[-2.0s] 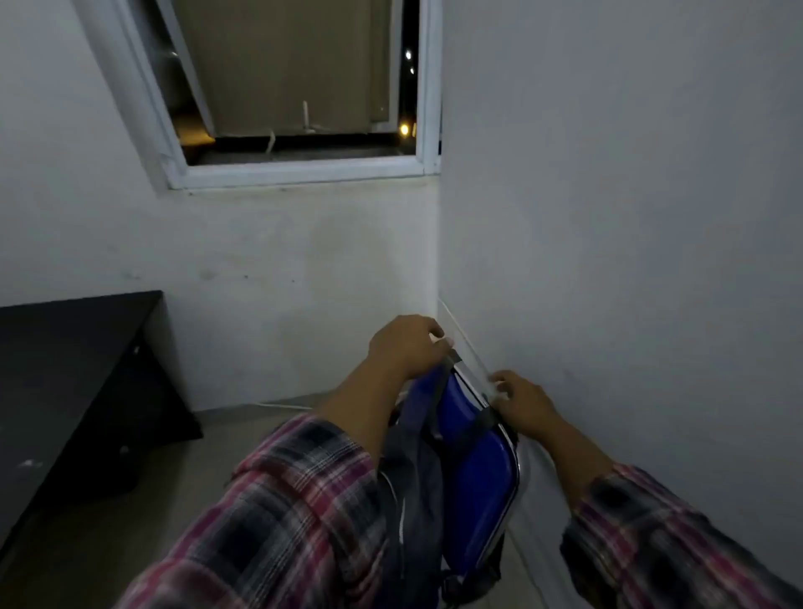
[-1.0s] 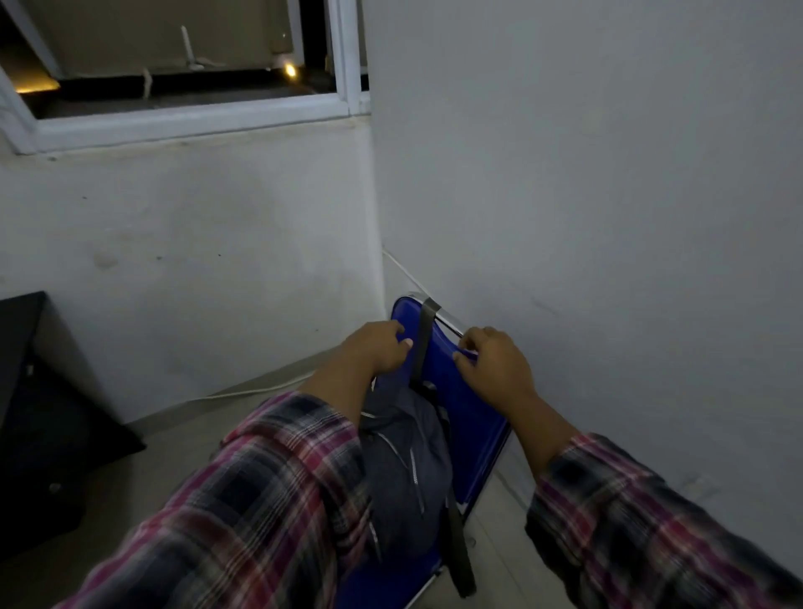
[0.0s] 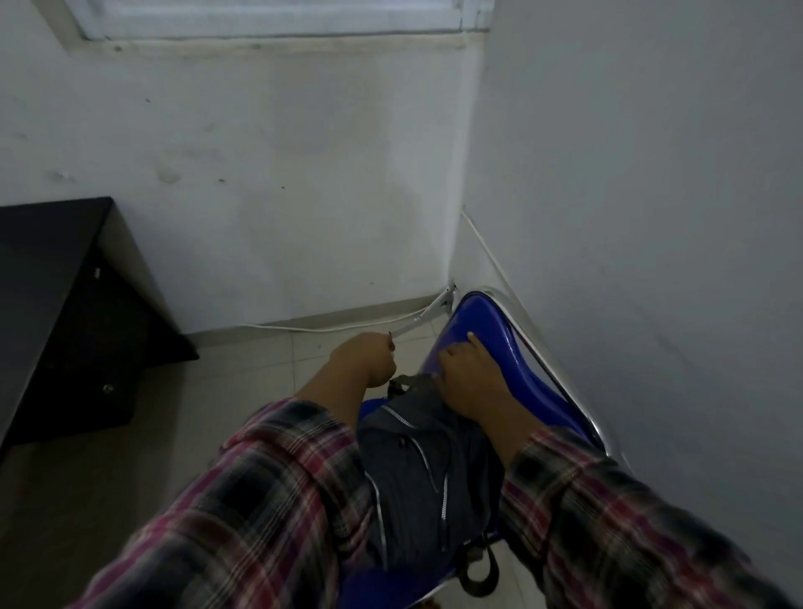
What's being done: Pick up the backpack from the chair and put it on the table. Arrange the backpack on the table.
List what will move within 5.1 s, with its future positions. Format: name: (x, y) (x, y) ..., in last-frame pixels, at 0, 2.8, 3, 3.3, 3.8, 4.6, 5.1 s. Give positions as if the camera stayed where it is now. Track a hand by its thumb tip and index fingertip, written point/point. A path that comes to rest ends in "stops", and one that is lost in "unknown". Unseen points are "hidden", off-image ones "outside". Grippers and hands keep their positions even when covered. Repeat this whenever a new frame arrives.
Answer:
dark gray backpack: (420, 477) outside outside outside outside outside outside
right hand: (437, 370)/(443, 366) outside outside outside outside (9, 262)/outside (23, 302)/(24, 297)

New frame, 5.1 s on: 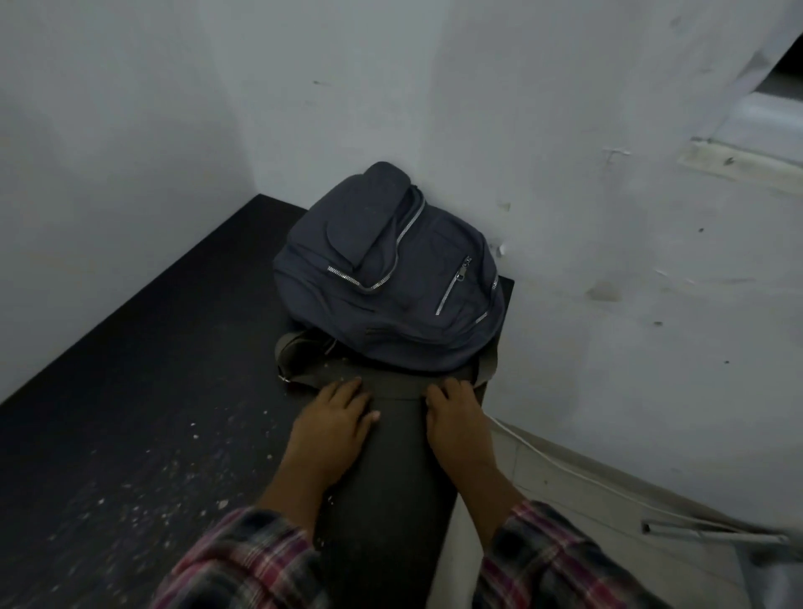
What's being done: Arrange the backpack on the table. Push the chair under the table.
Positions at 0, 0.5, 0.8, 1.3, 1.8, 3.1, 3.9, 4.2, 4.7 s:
left hand: (375, 409)/(365, 385) (321, 370)/(300, 336) (327, 383)/(303, 349) (474, 461)/(435, 422) outside unknown
right hand: (434, 413)/(434, 404) (347, 388)/(375, 355) (366, 410)/(385, 374) (566, 504)/(567, 449) outside unknown

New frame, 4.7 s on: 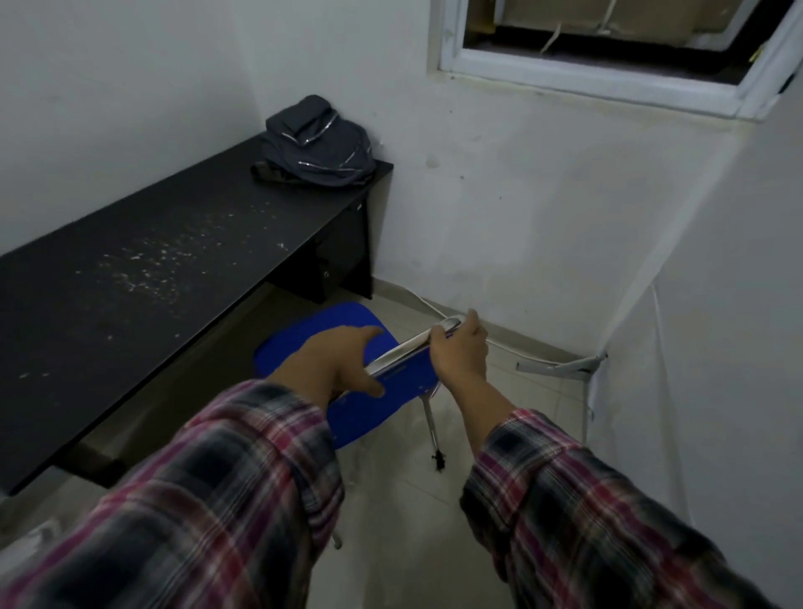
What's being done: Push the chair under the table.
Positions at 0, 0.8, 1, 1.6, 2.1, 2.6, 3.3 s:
blue chair with chrome frame: (364, 377) (362, 354) (348, 347) (339, 316) (330, 305) (281, 286) (272, 279)
left hand: (381, 393)/(377, 325) (363, 375)/(370, 344) (358, 367)/(359, 336) (367, 315)/(358, 292) (326, 336)/(323, 303) (247, 300)/(244, 282) (240, 286)/(234, 267)
right hand: (439, 323)/(471, 312) (410, 306)/(428, 273) (391, 295)/(405, 264) (379, 282)/(372, 256) (377, 273)/(363, 262) (315, 249)/(294, 240) (301, 245)/(284, 233)

